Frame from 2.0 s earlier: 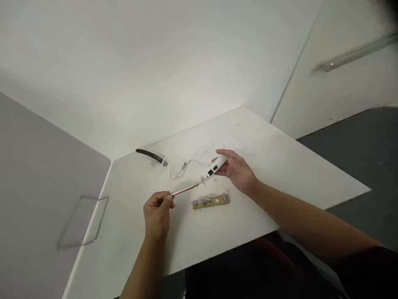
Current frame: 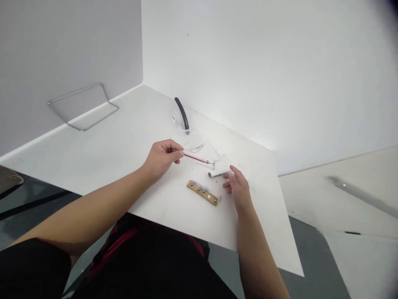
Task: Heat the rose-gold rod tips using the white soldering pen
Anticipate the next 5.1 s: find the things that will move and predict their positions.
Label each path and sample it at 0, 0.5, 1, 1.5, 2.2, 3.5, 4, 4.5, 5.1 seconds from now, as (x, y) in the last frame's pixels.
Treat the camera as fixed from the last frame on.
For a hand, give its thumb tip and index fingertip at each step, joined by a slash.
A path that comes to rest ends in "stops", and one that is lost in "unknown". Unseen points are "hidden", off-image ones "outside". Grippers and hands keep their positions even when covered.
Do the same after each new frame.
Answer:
rose-gold rod: (195, 158) (196, 160) (200, 168) (201, 171) (202, 171) (203, 175) stops
small metal stand with clear nail tip: (213, 164) (216, 164) (218, 173) (219, 178) (220, 179) (223, 181) (223, 182) stops
left hand: (184, 152)/(182, 152) (185, 156)/(184, 155) (189, 163)/(189, 162) (191, 167)/(191, 165) (192, 167)/(191, 166) (194, 171)/(193, 170) stops
right hand: (230, 172)/(230, 166) (232, 176)/(235, 166) (222, 180)/(230, 164) (217, 179)/(224, 165) (215, 179)/(223, 165) (217, 181)/(226, 164) (219, 183)/(229, 165) stops

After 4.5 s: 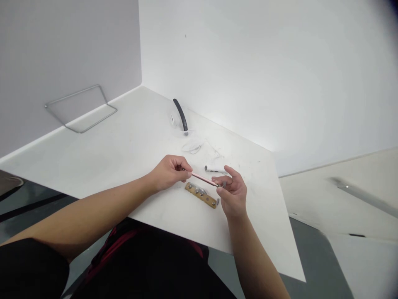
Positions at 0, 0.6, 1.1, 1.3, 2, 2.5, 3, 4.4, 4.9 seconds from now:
rose-gold rod: (201, 179) (202, 180) (202, 180) (202, 180) (198, 171) stops
small metal stand with clear nail tip: (222, 185) (223, 186) (223, 186) (223, 187) (225, 189) (218, 192) (217, 194) (209, 195) (210, 196)
left hand: (191, 174)/(190, 174) (192, 175)/(191, 174) (192, 175)/(191, 174) (192, 176)/(191, 175) (188, 168)/(188, 167) stops
right hand: (218, 187)/(227, 167) (219, 187)/(227, 167) (218, 188)/(227, 168) (219, 188)/(228, 169) (220, 190)/(228, 170) (215, 195)/(219, 172) (216, 195)/(214, 174) (214, 200)/(203, 183) (211, 201)/(204, 182)

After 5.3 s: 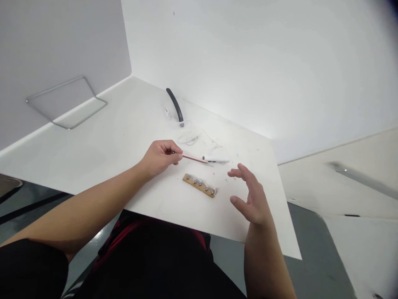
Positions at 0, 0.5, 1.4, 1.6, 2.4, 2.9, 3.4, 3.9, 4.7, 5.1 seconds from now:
small metal stand with clear nail tip: (213, 192) (213, 192) (214, 192) (215, 192) (215, 190) (241, 180) (221, 168) (215, 165) (216, 157) (220, 157)
left hand: (182, 156)/(181, 155) (182, 156)/(181, 155) (183, 157)/(182, 157) (182, 157)/(182, 156) (182, 156)/(182, 155) (184, 158)/(184, 157) (187, 164)/(187, 162) (186, 165)/(186, 163) (180, 157)/(178, 155) (180, 157)/(178, 153)
right hand: (233, 194)/(240, 165) (216, 197)/(222, 174) (214, 194)/(217, 174) (215, 194)/(219, 173) (215, 192)/(223, 172) (239, 177)/(248, 165) (227, 164)/(229, 155) (222, 161)/(227, 153) (219, 165)/(218, 153) (216, 160)/(215, 153)

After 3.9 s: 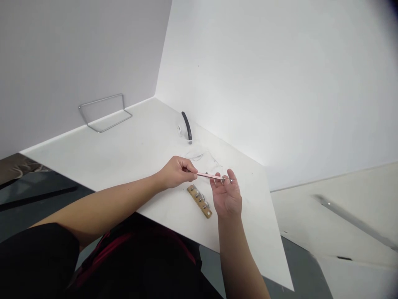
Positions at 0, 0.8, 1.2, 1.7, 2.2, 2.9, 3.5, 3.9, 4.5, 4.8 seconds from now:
rose-gold rod: (206, 175) (204, 170) (204, 169) (201, 167) (201, 169) (200, 168) (198, 168) stops
white pen-shaped UV lamp: (213, 174) (215, 176) (215, 175) (220, 178) (217, 182) stops
small metal stand with clear nail tip: (224, 179) (225, 173) (226, 174) (219, 172) (217, 174) (215, 176) stops
left hand: (197, 177)/(197, 175) (193, 170)/(192, 168) (192, 169)/(191, 166) (190, 169)/(189, 165) (191, 170)/(190, 165) (191, 165)/(190, 163) (192, 161)/(189, 161) (192, 159)/(189, 160) stops
right hand: (226, 178)/(231, 172) (219, 183)/(220, 171) (217, 177)/(217, 171) (226, 182)/(224, 178) (224, 190)/(223, 179) (224, 192)/(221, 180) stops

